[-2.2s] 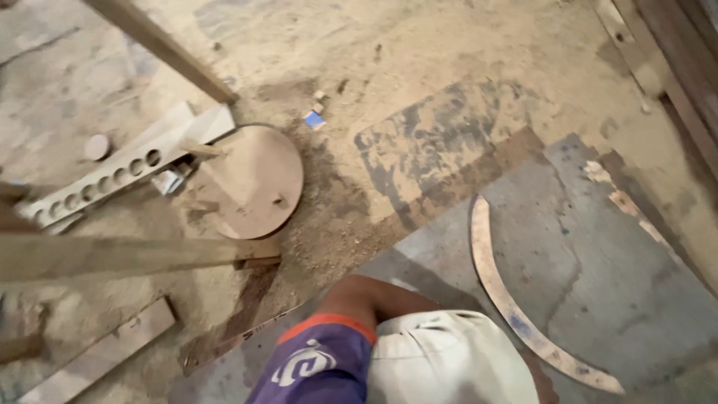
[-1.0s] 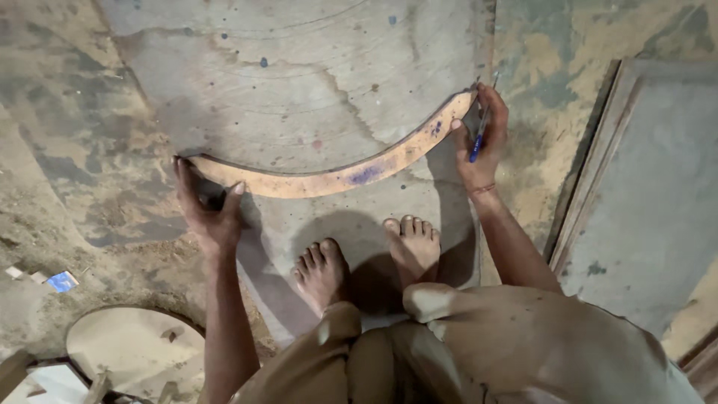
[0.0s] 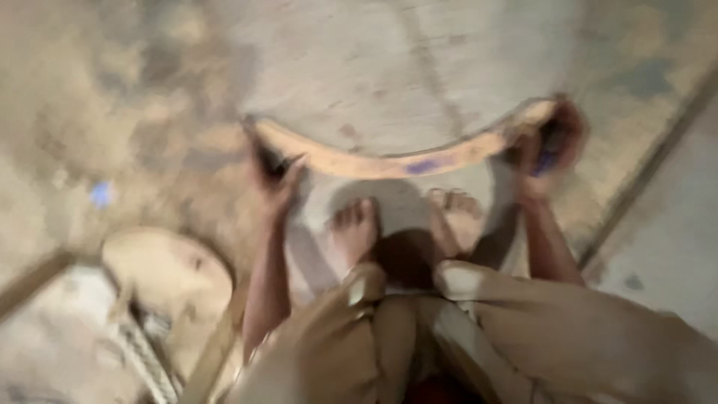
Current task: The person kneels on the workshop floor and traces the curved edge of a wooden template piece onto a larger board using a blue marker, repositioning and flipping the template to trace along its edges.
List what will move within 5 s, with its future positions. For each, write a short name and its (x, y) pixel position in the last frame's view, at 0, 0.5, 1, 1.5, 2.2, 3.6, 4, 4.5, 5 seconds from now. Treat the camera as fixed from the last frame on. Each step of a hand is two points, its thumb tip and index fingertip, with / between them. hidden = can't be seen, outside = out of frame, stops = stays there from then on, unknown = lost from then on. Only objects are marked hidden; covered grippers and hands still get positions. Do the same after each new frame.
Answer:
blue marker pen: (550, 155) (545, 152) (549, 148) (551, 149) (545, 149) (541, 144) (405, 122) (259, 99) (341, 137)
left hand: (305, 157)/(250, 125) (307, 157)/(244, 125) (307, 158)/(248, 127) (306, 159)/(248, 128) (303, 159)/(248, 129) (430, 212)/(419, 167) (436, 213)/(418, 171) (428, 203)/(424, 165) (425, 215)/(427, 177)
right hand: (532, 130)/(568, 106) (523, 131)/(562, 106) (527, 125)/(568, 104) (525, 128)/(569, 102) (524, 130)/(571, 104) (509, 132)/(560, 103) (382, 123)/(376, 108) (239, 116)/(237, 113) (319, 147)/(318, 142)

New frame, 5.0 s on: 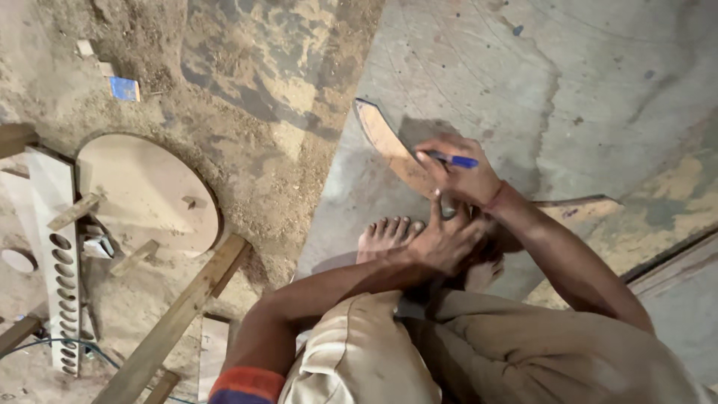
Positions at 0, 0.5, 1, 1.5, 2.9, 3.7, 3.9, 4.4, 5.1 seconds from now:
curved wooden template: (451, 200) (460, 200) (464, 200) (462, 201) (456, 195) (451, 197) (460, 194) (462, 200) (465, 202)
blue marker pen: (447, 158) (508, 201) (637, 197) (681, 195) (410, 252) (347, 159) (399, 191) (523, 265) (613, 248)
left hand: (466, 254)/(483, 221) (471, 255)/(484, 213) (473, 255)/(488, 214) (468, 254)/(486, 214) (499, 215)/(490, 190) (497, 212)/(486, 193) (484, 211)/(481, 198) (495, 219)/(481, 196) (464, 191)/(496, 206)
right hand: (420, 157)/(419, 152) (494, 202)/(492, 195) (613, 201)/(609, 194) (646, 204)/(648, 198) (396, 240)/(400, 216) (356, 142)/(355, 121) (384, 198)/(379, 178) (509, 246)/(510, 233) (622, 228)/(625, 220)

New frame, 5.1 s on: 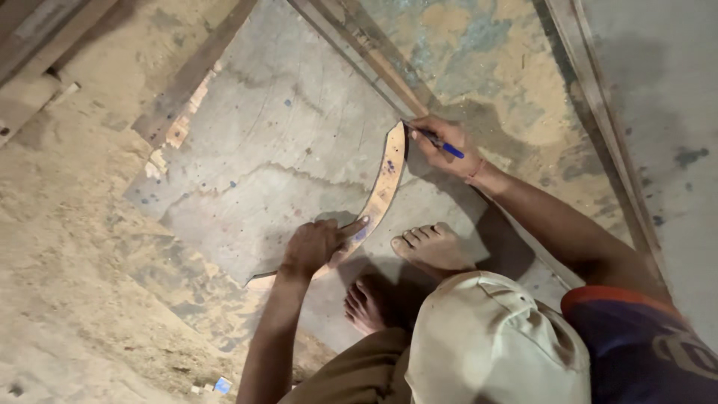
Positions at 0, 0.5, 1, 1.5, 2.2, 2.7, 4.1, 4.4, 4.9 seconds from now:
curved wooden template: (348, 244) (347, 246) (347, 249) (340, 245) (342, 253) (351, 268) stops
blue marker pen: (436, 141) (427, 200) (433, 186) (423, 157) (422, 167) (438, 184) (437, 178) stops
left hand: (340, 239)/(365, 219) (344, 245)/(365, 221) (342, 247)/(355, 220) (276, 283)/(238, 290) (283, 285)/(246, 290) (296, 298)/(258, 304) stops
right hand: (415, 133)/(413, 125) (414, 202)/(405, 182) (414, 167)/(413, 151) (397, 145)/(403, 116) (398, 157)/(402, 135) (415, 171)/(418, 148) (411, 173)/(420, 142) (408, 174)/(417, 147) (413, 171)/(419, 145)

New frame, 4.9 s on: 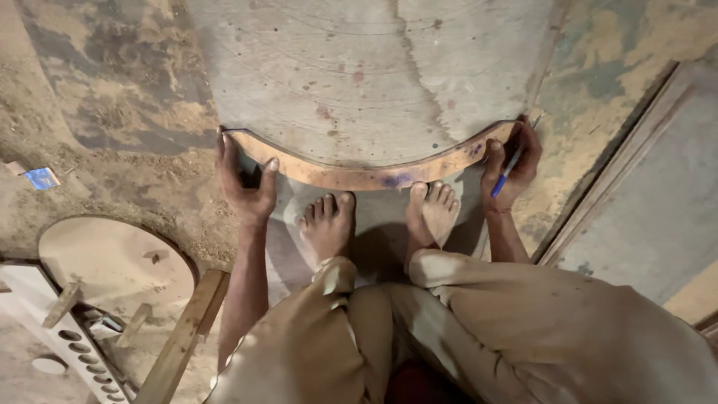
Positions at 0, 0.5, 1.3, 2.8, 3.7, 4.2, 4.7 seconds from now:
blue marker pen: (510, 166) (510, 166) (507, 168) (297, 121) (334, 161) (434, 157) (545, 92)
left hand: (273, 162)/(225, 138) (272, 160)/(227, 138) (375, 214)/(371, 178) (383, 222)/(384, 188) (379, 227)/(384, 194) (389, 220)/(392, 181) (394, 219)/(396, 178)
right hand: (496, 143)/(522, 125) (493, 140)/(522, 122) (493, 140)/(522, 124) (267, 133)/(263, 124) (314, 168)/(312, 161) (427, 163)/(424, 158) (525, 116)/(518, 108)

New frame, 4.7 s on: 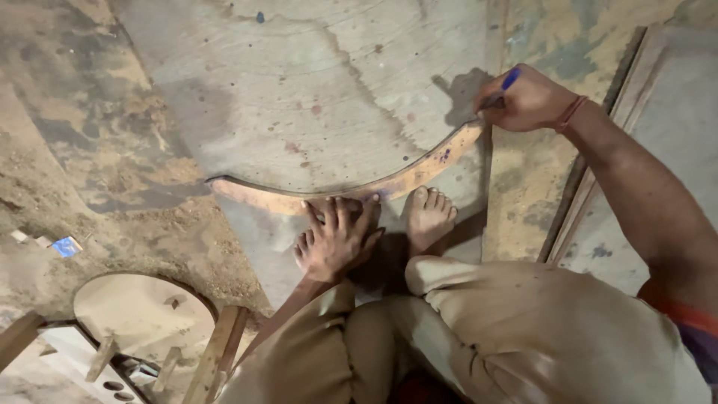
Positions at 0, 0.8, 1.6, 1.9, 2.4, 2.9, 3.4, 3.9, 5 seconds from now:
curved wooden template: (353, 199) (351, 202) (361, 191) (366, 186) (363, 188) (366, 185) (354, 196) (348, 202) (358, 199)
blue marker pen: (499, 90) (501, 182) (453, 238) (331, 269) (228, 226) (328, 255) (423, 278) (447, 261) (411, 228)
left hand: (378, 235)/(372, 195) (376, 235)/(372, 196) (359, 192)/(379, 190) (386, 185)/(369, 172) (391, 197)/(374, 177) (381, 191)/(371, 176) (360, 195)/(376, 191) (340, 192)/(387, 195) (345, 204)/(388, 194)
right hand: (486, 115)/(478, 108) (470, 161)/(464, 140) (421, 210)/(418, 194) (312, 257)/(302, 236) (223, 203)/(208, 196) (318, 238)/(310, 229) (402, 264)/(399, 253) (433, 241)/(437, 227) (409, 214)/(418, 205)

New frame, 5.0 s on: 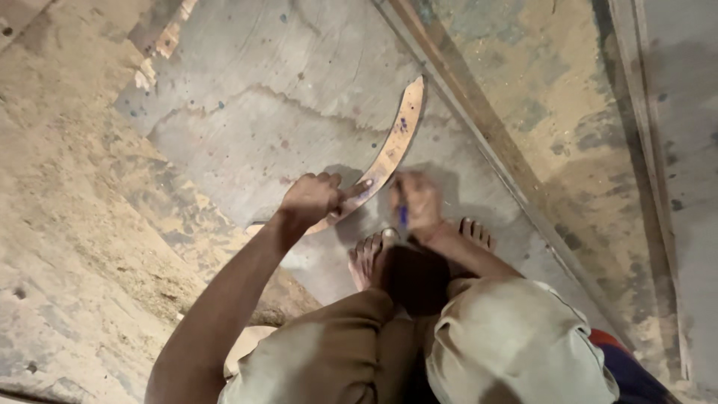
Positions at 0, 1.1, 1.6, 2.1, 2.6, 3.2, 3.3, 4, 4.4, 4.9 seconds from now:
curved wooden template: (353, 200) (350, 202) (350, 202) (350, 202) (352, 201) (372, 225) (371, 223) (376, 215) (375, 214) (371, 218)
blue marker pen: (402, 204) (444, 244) (441, 266) (454, 204) (436, 119) (452, 149) (449, 146) (447, 157) stops
left hand: (338, 207)/(367, 183) (438, 288)/(443, 271) (456, 311)/(454, 305) (289, 249)/(268, 239) (268, 234)/(236, 234) (297, 255)/(261, 257) (299, 254)/(262, 257) (301, 248)/(264, 249) (302, 247)/(261, 246) (292, 249)/(259, 248)
right hand: (393, 192)/(397, 181) (441, 263)/(430, 238) (429, 262)/(417, 247) (436, 179)/(428, 166) (412, 110)/(417, 82) (428, 140)/(434, 114) (425, 137)/(433, 112) (420, 147)/(429, 117) stops

